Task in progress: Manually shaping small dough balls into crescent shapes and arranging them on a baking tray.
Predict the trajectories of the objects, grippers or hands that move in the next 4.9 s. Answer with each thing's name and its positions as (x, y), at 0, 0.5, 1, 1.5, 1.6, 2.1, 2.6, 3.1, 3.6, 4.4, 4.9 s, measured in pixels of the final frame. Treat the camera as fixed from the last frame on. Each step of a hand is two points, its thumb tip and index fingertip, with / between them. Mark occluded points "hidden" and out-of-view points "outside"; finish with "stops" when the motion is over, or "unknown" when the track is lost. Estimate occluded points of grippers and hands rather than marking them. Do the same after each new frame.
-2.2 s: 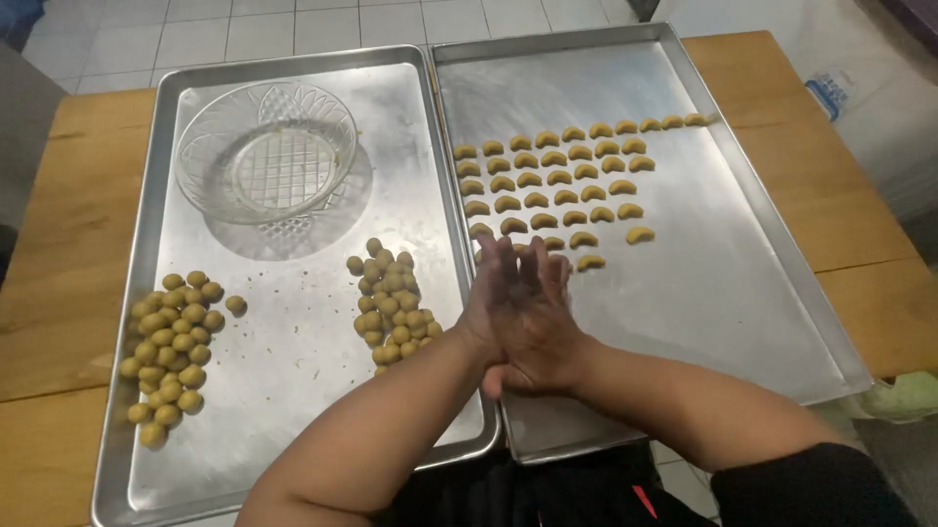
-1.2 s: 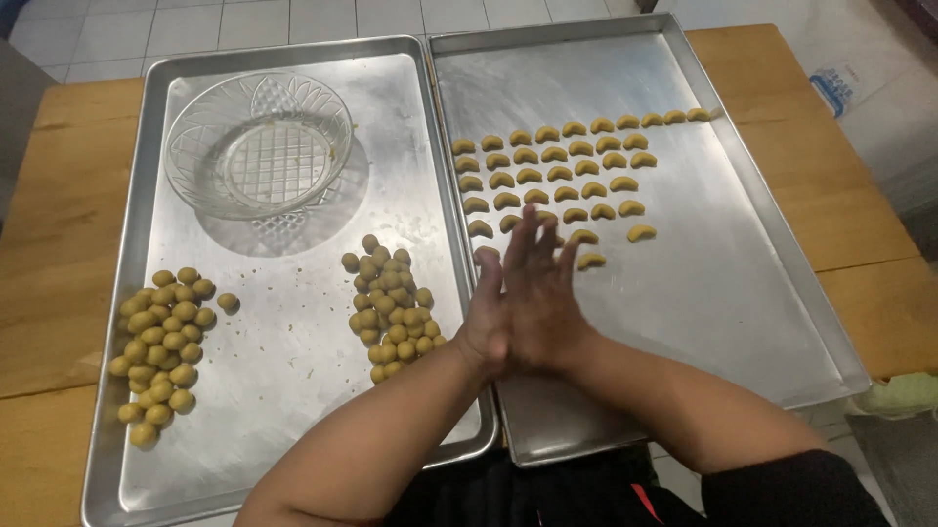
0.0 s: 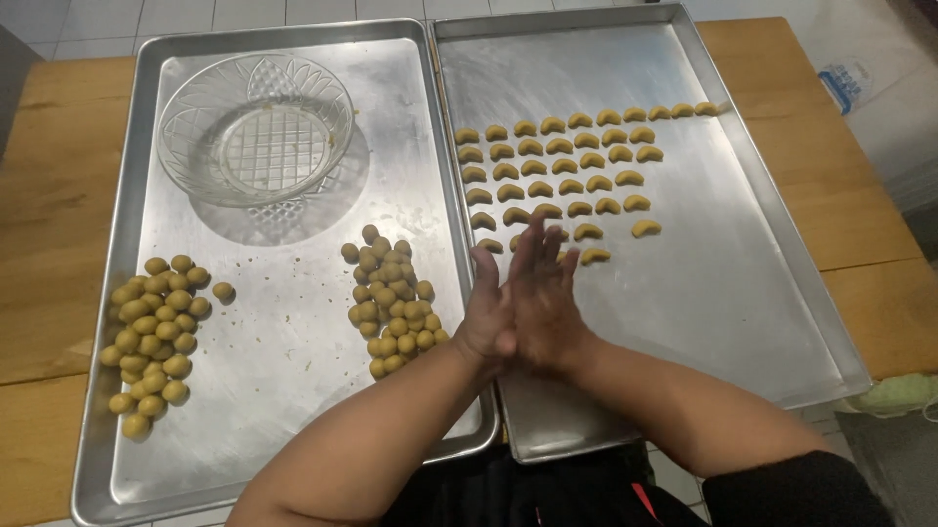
yellow dough piece: hidden hidden (525, 301) (532, 299) (526, 295) (495, 273) stops
yellow dough piece: hidden hidden hidden hidden hidden (453, 359) (453, 359) (453, 364) (497, 296) hidden hidden
left hand: (469, 249)/(558, 225) (460, 243)/(568, 238) (466, 244)/(514, 231) (509, 260)/(501, 236) (502, 254)/(495, 233) (416, 198)/(441, 186) (390, 184)/(432, 172) (410, 185)/(460, 188) (462, 223)/(528, 227) (451, 239)/(544, 224) (477, 269)/(545, 225)
right hand: (486, 334)/(526, 236) (529, 302)/(550, 193) (520, 309)/(517, 284) (525, 298)/(519, 289) (523, 293)/(517, 281) (500, 274)/(502, 263) (521, 264)/(522, 249) (445, 376)/(470, 367) (490, 315)/(492, 286) (518, 300)/(548, 197) (524, 291)/(575, 189)

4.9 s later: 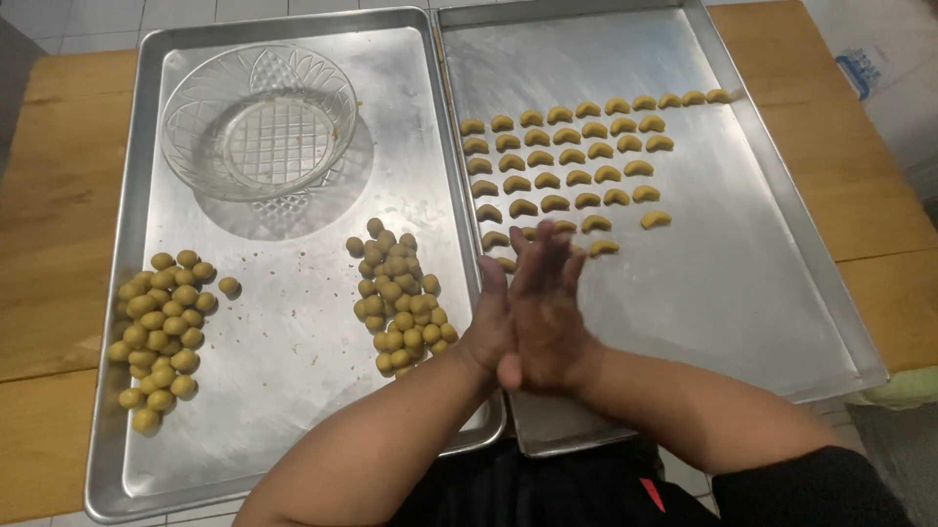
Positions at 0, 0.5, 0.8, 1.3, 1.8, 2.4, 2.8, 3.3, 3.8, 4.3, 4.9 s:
yellow dough piece: hidden hidden hidden hidden (526, 305) (542, 311) (556, 313) (634, 221) (623, 222) (630, 216) (630, 216)
yellow dough piece: (463, 372) (463, 372) (463, 372) (463, 372) (463, 372) (463, 372) (463, 372) (463, 372) (463, 372) (463, 372) (467, 329)
left hand: (484, 263)/(553, 219) (495, 313)/(552, 204) (468, 237)/(553, 195) (466, 234)/(565, 223) (459, 249)/(517, 228) (498, 253)/(523, 231) (531, 255)/(532, 235) (592, 293)/(590, 275) (584, 292)/(586, 273) (428, 198)/(440, 185) (412, 197)/(449, 192)
right hand: (532, 286)/(584, 181) (496, 313)/(541, 220) (503, 378)/(522, 243) (503, 299)/(541, 196) (526, 318)/(526, 291) (545, 318)/(537, 295) (560, 315)/(554, 298) (646, 222)/(641, 211) (626, 225)/(630, 210) (542, 308)/(534, 296) (463, 340)/(450, 322)

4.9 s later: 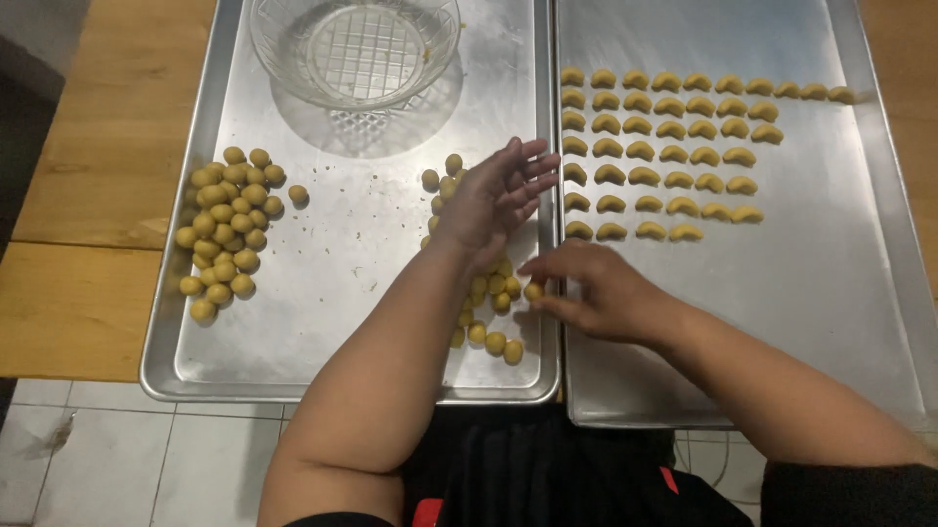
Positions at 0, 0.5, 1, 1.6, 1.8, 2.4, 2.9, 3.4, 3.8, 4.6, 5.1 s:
yellow dough piece: (533, 291) hidden hidden hidden hidden hidden hidden (648, 273) hidden hidden hidden
left hand: (514, 140)/(544, 144) (550, 170)/(639, 176) (611, 165)/(713, 184) (597, 187)/(687, 194) (604, 174)/(711, 193) (613, 204)/(710, 203) (598, 183)/(683, 203) (586, 180)/(708, 185) (620, 202)/(695, 209) (627, 186)/(725, 191) (594, 198)/(670, 198)
right hand: (532, 301)/(522, 280) (563, 247)/(605, 159) (609, 355)/(671, 216) (578, 331)/(642, 201) (627, 297)/(679, 175) (573, 348)/(635, 209) (591, 303)/(644, 194) (652, 259)/(687, 155) (649, 217)/(725, 147) (616, 238)/(694, 163) (589, 361)/(635, 218)

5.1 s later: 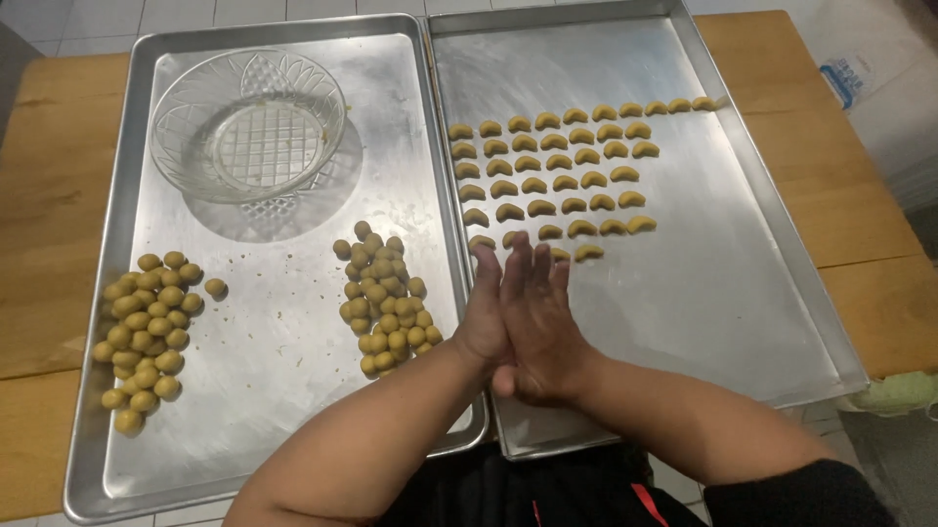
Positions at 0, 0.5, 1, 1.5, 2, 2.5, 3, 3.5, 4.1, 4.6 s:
yellow dough piece: hidden hidden hidden hidden hidden (531, 306) (572, 332) (639, 254) (615, 254) (620, 249)
left hand: (473, 246)/(546, 232) (476, 264)/(551, 242) (510, 329)/(552, 220) (537, 327)/(562, 215) (474, 255)/(563, 206) (468, 246)/(541, 233) (551, 273)/(564, 258) (574, 284)/(579, 286) (583, 309)/(587, 304) (460, 198)/(472, 188)
right hand: (494, 399)/(512, 258) (509, 364)/(528, 237) (551, 291)/(576, 194) (554, 291)/(571, 198) (515, 390)/(523, 248) (531, 322)/(545, 267) (566, 341)/(564, 324) (639, 259)/(641, 245) (619, 263)/(620, 241) (556, 294)/(547, 272)

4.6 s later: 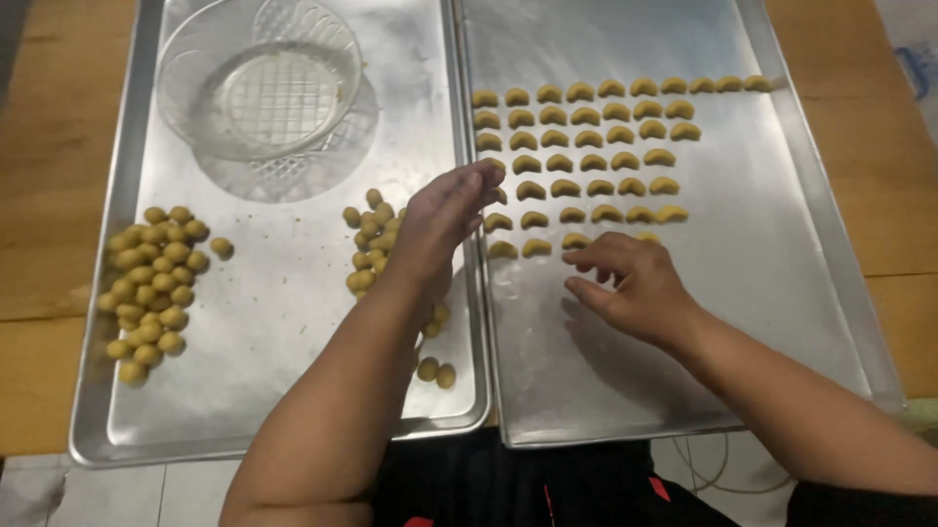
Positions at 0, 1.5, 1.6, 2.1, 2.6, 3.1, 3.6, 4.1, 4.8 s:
left hand: (476, 173)/(491, 162) (477, 205)/(566, 230) (487, 215)/(538, 230) (450, 216)/(570, 210) (469, 222)/(586, 222) (480, 210)/(548, 203) (457, 220)/(551, 221) (448, 219)/(574, 213) (443, 208)/(559, 194)
right hand: (572, 282)/(565, 258) (498, 257)/(557, 157) (460, 387)/(485, 240) (518, 277)/(546, 195) (503, 296)/(563, 176) (476, 367)/(506, 229) (479, 348)/(510, 231) (535, 276)/(569, 172) (500, 280)/(537, 202)

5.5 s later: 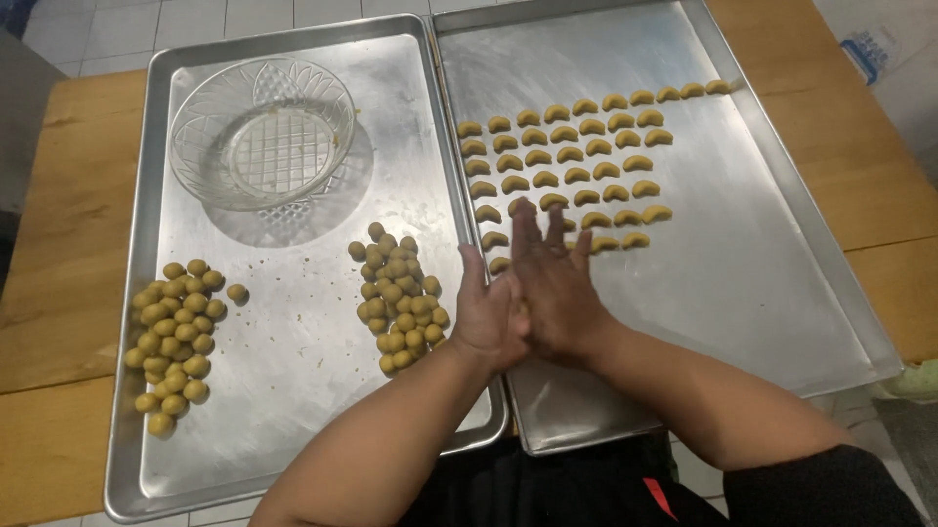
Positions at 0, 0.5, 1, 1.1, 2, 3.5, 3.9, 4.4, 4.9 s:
yellow dough piece: hidden (528, 306) hidden hidden hidden hidden hidden (526, 305) (569, 325)
left hand: (455, 233)/(558, 243) (451, 254)/(532, 227) (471, 252)/(557, 226) (465, 261)/(550, 216) (451, 242)/(541, 204) (468, 267)/(534, 223) (495, 357)/(526, 228) (444, 255)/(520, 229) (562, 258)/(564, 243)
right hand: (512, 338)/(522, 217) (517, 273)/(552, 197) (525, 331)/(547, 207) (491, 399)/(504, 262) (509, 327)/(511, 235) (514, 291)/(563, 192) (503, 325)/(535, 220) (527, 332)/(530, 288) (573, 333)/(564, 316)

